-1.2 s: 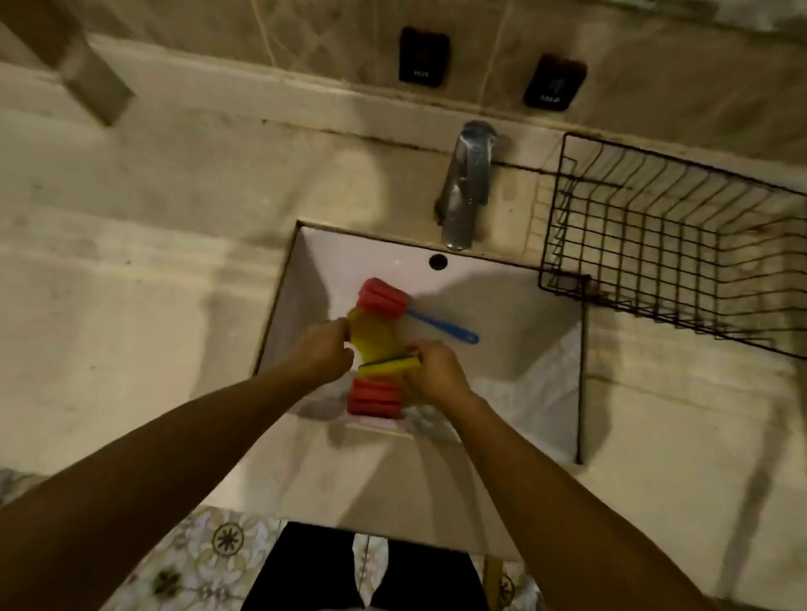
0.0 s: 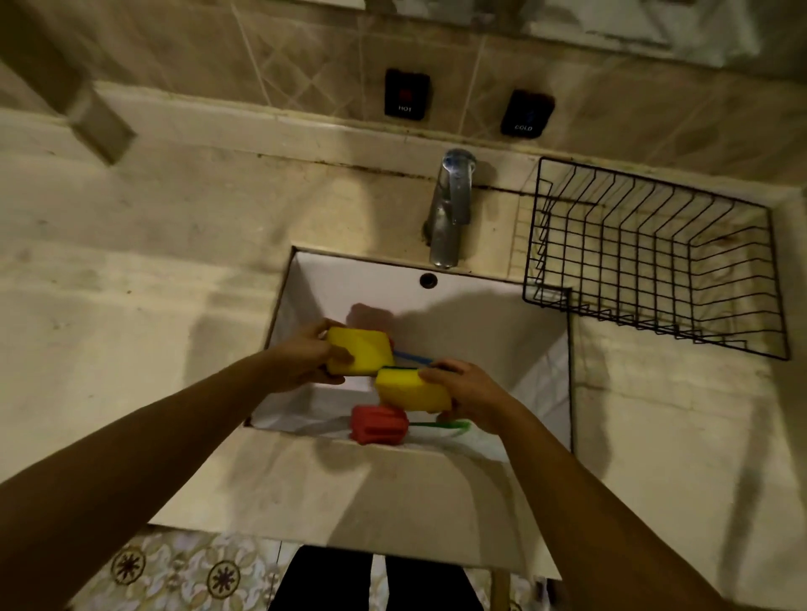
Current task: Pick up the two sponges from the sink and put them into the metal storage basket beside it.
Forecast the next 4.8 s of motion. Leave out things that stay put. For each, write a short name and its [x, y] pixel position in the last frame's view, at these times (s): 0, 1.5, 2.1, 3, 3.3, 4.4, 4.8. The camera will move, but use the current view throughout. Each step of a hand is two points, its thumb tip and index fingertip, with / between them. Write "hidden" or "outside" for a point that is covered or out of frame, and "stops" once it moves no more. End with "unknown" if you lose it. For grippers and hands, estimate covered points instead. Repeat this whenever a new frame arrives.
yellow sponge with green scouring pad: [359, 350] [573, 279] [584, 257] [593, 226] [599, 221] [591, 220] [591, 220]
yellow sponge with green scouring pad: [412, 389] [626, 247] [561, 235] hidden hidden hidden [583, 247]
left hand: [353, 359]/[350, 336] [559, 288]/[584, 249] [569, 268]/[591, 224] [567, 246]/[598, 206] [572, 234]/[608, 197] [567, 265]/[563, 256] [408, 365]/[399, 358]
right hand: [417, 372]/[420, 373] [645, 270]/[649, 229] [572, 252]/[577, 222] [634, 296]/[648, 256] [630, 299]/[644, 259] [599, 279]/[596, 272] [453, 379]/[452, 370]

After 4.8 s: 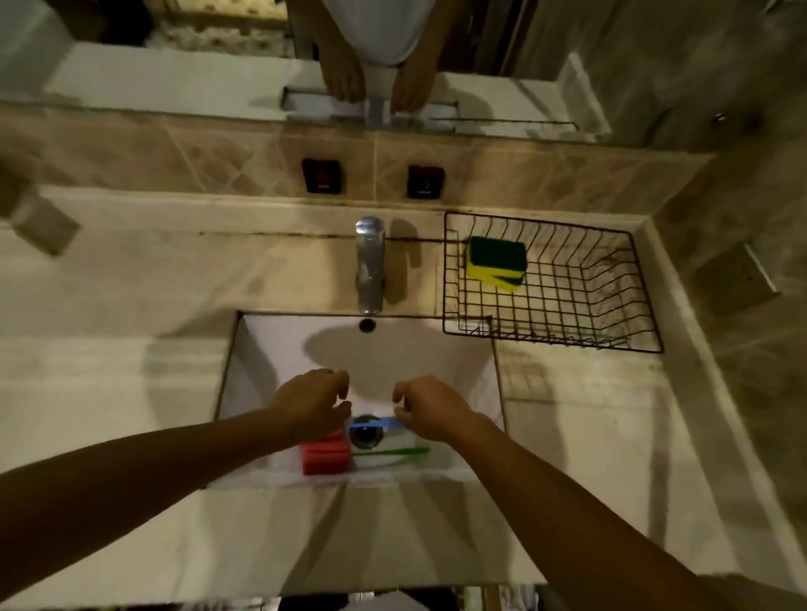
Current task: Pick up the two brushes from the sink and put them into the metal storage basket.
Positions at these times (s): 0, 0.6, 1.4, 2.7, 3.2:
red sponge brush with blue handle: [357, 426] [355, 426] [384, 393] [525, 317] [542, 336]
red sponge brush with green handle: [357, 454] [365, 452] [374, 446] [514, 307] [530, 299]
left hand: [352, 402]/[343, 397] [362, 452]/[360, 450] [361, 442]/[364, 440] [506, 305]/[528, 291] [527, 305]/[541, 290]
right hand: [395, 409]/[395, 400] [408, 425]/[397, 418] [440, 411]/[436, 411] [580, 323]/[570, 320] [578, 336]/[563, 333]

